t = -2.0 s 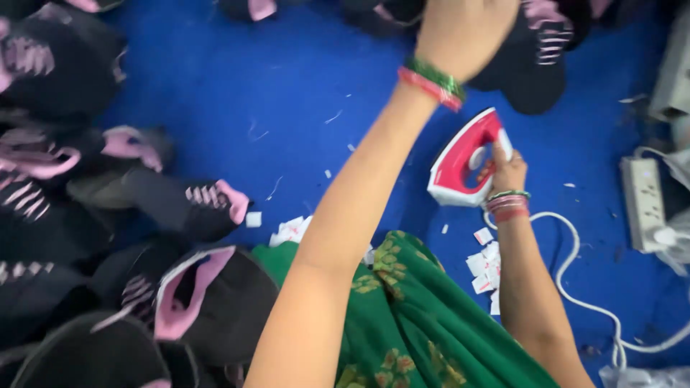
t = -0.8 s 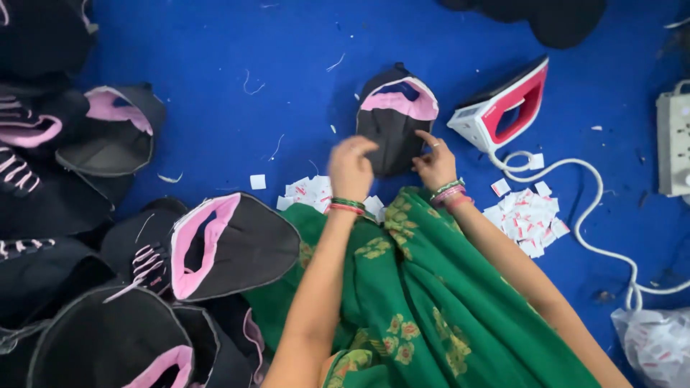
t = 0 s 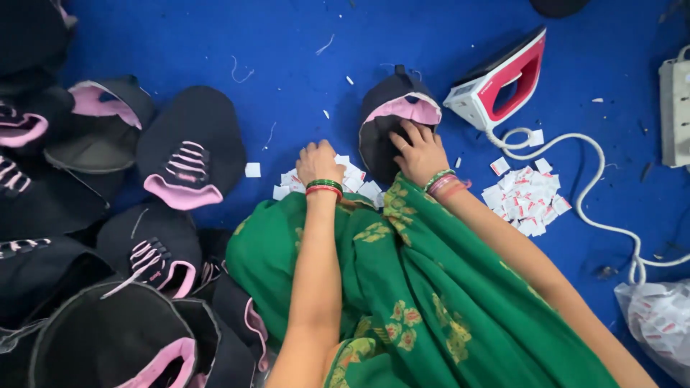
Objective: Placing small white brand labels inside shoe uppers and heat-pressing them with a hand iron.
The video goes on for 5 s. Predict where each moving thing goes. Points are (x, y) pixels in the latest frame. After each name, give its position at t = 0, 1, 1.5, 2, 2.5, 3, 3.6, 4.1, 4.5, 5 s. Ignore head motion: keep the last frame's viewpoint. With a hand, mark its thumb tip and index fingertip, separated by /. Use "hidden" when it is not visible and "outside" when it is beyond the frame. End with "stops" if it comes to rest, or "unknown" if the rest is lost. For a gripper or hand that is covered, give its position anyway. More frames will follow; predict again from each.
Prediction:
red and white iron: (500, 86) (500, 86) (500, 86) (500, 86) (500, 86) (500, 86) (500, 86) (492, 111) (439, 131) (430, 135)
black and pink shoe upper: (399, 124) (396, 117) (397, 124) (398, 123) (398, 122) (396, 114) (396, 118) (395, 118) (394, 114) (394, 107)
small white label: hidden (395, 152) (393, 108) (406, 116) (407, 112) (403, 102) (395, 100) (389, 104) (385, 104) (388, 99)
left hand: (340, 166)/(331, 154) (380, 158)/(378, 145) (374, 115)/(372, 113) (385, 123)/(382, 121) (383, 144)/(386, 123) (380, 135)/(386, 114) (381, 135)/(386, 113) (382, 132)/(386, 111) (380, 134)/(387, 110) (383, 142)/(385, 114)
right hand: (400, 161)/(392, 134) (394, 158)/(394, 154) (404, 158)/(400, 128) (408, 153)/(402, 127) (406, 153)/(396, 125) (404, 135)/(394, 107) (544, 84)/(550, 73) (504, 102)/(521, 77) (417, 133)/(424, 104) (412, 126)/(422, 102)

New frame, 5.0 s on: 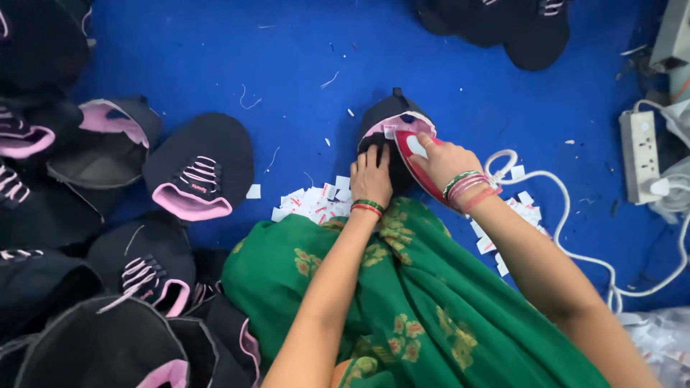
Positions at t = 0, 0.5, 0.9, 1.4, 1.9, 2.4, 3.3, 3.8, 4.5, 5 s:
red and white iron: (431, 167) (421, 155) (441, 158) (419, 155) (431, 157) (418, 158) (437, 159) (497, 158) (495, 142) (495, 142)
left hand: (383, 172)/(385, 146) (385, 177)/(388, 154) (380, 174)/(388, 162) (378, 170)/(388, 159) (397, 148)/(389, 125) (388, 177)/(390, 158) (386, 164)/(386, 137) (375, 167)/(370, 154) (361, 57)/(342, 56) (229, 189)/(216, 170)
right hand: (413, 158)/(421, 136) (404, 147)/(406, 119) (410, 163)/(416, 137) (404, 138)/(415, 117) (417, 143)/(428, 123) (403, 139)/(414, 117) (409, 156)/(421, 132) (518, 139)/(514, 138) (535, 145)/(548, 142) (441, 136)/(443, 125)

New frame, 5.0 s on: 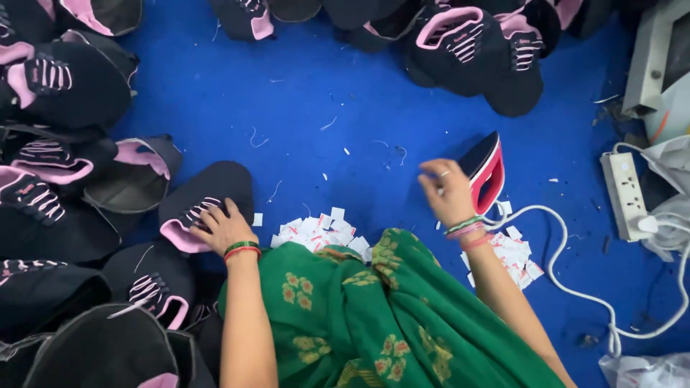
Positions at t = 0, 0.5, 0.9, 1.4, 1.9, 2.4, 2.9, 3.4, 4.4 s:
black and pink shoe upper: (207, 205) (304, 175) (381, 189) (387, 188) stops
small white label: hidden hidden hidden hidden hidden (410, 224) (377, 203) (390, 185) (391, 176)
left hand: (237, 221)/(227, 203) (291, 196)/(294, 179) (316, 187)/(325, 173) (361, 209)/(363, 176) (367, 208)/(370, 180) (401, 222)/(402, 211) (372, 204)/(373, 197) (385, 186)/(383, 181) (383, 201)/(387, 180)
right hand: (428, 175)/(430, 166) (375, 215)/(381, 165) (407, 204)/(418, 193) (408, 220)/(418, 215) (481, 246)/(480, 233) (414, 227)/(413, 217) (404, 205)/(398, 183) (406, 214)/(400, 191) (402, 197)/(394, 174)

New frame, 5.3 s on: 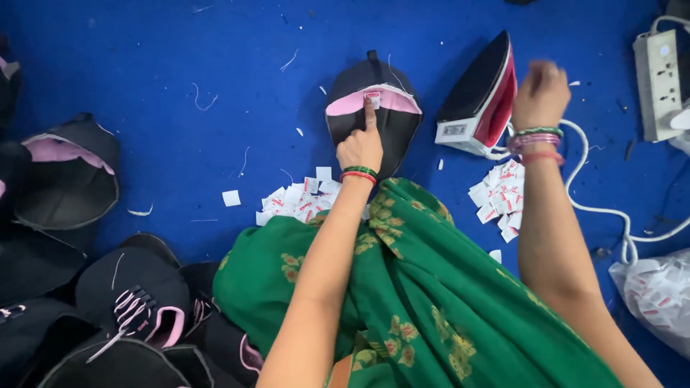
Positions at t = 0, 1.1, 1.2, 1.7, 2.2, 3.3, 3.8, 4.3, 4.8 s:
red and white iron: (481, 100) (438, 117) (438, 119) (435, 128) (420, 122) (410, 133) (398, 127) (421, 162) (411, 135)
black and pink shoe upper: (373, 116) (382, 107) (385, 109) (381, 108) stops
small white label: (372, 100) (384, 92) (382, 95) (381, 94) hidden hidden hidden (376, 91) (376, 91)
left hand: (368, 133)/(365, 96) (381, 128)/(377, 91) (382, 129)/(376, 92) (381, 128)/(372, 92) (370, 115)/(369, 96) (358, 130)/(358, 112) (363, 139)/(349, 101) stops
right hand: (524, 77)/(527, 68) (413, 128)/(428, 91) (405, 129)/(419, 93) (409, 134)/(423, 100) (398, 126)/(412, 92) (402, 120)/(420, 96) (384, 122)/(399, 92) (405, 123)/(424, 93) (383, 118)/(398, 87)

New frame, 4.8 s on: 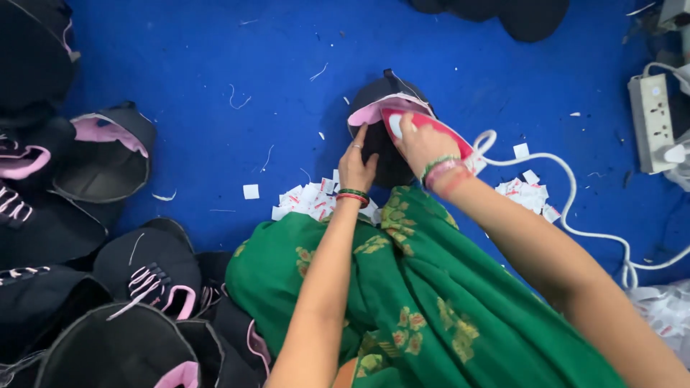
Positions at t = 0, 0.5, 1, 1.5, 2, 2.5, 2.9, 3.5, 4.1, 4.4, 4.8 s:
red and white iron: (426, 138) (429, 150) (413, 136) (467, 170) (501, 113) (512, 110) stops
black and pink shoe upper: (389, 129) (387, 133) (390, 130) (392, 125) (405, 112) hidden hidden hidden hidden hidden hidden
black and pink shoe upper: (102, 153) (102, 153) (102, 153) (102, 153) (102, 153) (102, 153) (61, 163) (385, 145) (397, 141) (407, 144) (408, 144)
small white label: (251, 192) (251, 192) (251, 192) (251, 192) (251, 192) (251, 192) (251, 192) (251, 192) (251, 192) (283, 181) (329, 165)
left hand: (374, 155)/(362, 122) (371, 156)/(362, 123) (372, 157)/(363, 123) (369, 152)/(382, 112) (393, 100)/(395, 94) (429, 39)/(448, 1) (103, 154)/(81, 145) (382, 160)/(391, 144) (386, 174)/(376, 134) (281, 170)/(278, 162) (252, 183)/(250, 175)
right hand: (395, 137)/(410, 112) (407, 136)/(424, 113) (396, 116)/(413, 94) (455, 146)/(473, 129) (527, 99)/(515, 107) (548, 105)/(532, 108) (529, 103)/(533, 101) (427, 140)/(427, 135) (410, 164)/(413, 134) (402, 178)/(399, 139) (402, 178)/(401, 140)

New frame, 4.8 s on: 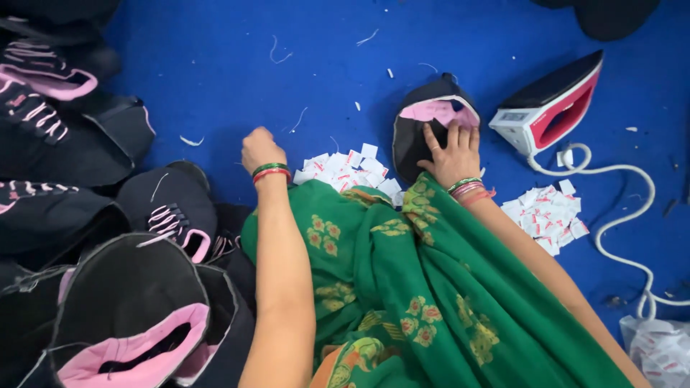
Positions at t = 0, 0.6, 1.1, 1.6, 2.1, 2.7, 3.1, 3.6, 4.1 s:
red and white iron: (550, 108) (550, 108) (550, 108) (550, 108) (550, 108) (550, 108) (550, 108) (548, 115) (509, 156)
black and pink shoe upper: (434, 127) (451, 126) (451, 121) stops
small white label: (351, 133) (418, 124) (441, 128) (440, 123) (442, 122) (439, 117) (439, 116) (440, 116) (445, 116)
left hand: (270, 143)/(269, 135) (405, 130)/(406, 122) (427, 133)/(428, 127) (427, 125)/(421, 123) (420, 148)/(430, 125) (421, 147)/(429, 122) (422, 145)/(432, 118) (424, 144)/(432, 119) (430, 144)/(439, 118)
right hand: (420, 164)/(426, 125) (421, 169)/(428, 130) (419, 173)/(428, 142) (423, 170)/(442, 131) (426, 169)/(436, 128) (429, 164)/(438, 122) (570, 124)/(589, 114) (565, 119)/(589, 110) (488, 155)/(496, 128)

